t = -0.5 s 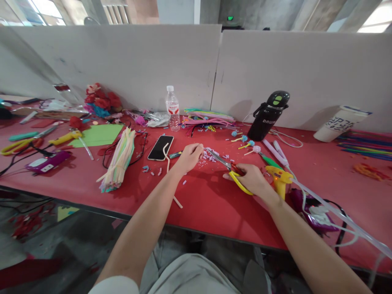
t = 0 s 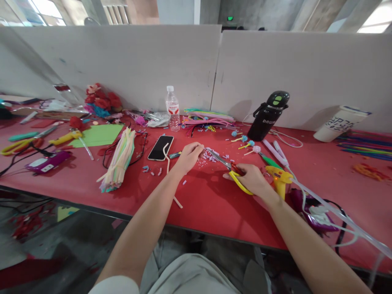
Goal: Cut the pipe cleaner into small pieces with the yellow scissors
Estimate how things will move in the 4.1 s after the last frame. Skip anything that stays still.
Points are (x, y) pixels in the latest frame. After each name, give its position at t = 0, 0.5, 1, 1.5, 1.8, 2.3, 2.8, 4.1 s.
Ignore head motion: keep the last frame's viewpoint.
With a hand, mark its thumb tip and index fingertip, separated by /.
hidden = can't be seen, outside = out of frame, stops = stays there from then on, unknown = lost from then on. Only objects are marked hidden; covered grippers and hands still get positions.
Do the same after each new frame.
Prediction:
left hand: (204, 146)/(203, 154) (203, 146)/(202, 154) (204, 146)/(203, 154) (204, 146)/(202, 154) (204, 145)/(202, 154) (205, 146)/(202, 155) (204, 145)/(202, 156) (189, 156)/(181, 162)

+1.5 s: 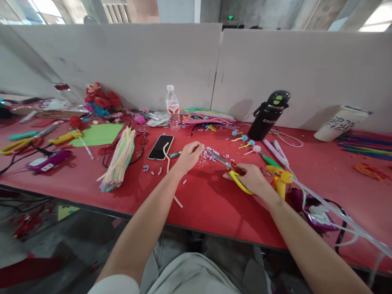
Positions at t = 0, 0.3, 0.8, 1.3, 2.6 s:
left hand: (204, 145)/(202, 154) (204, 145)/(202, 153) (205, 146)/(203, 154) (204, 145)/(202, 155) (189, 156)/(182, 161)

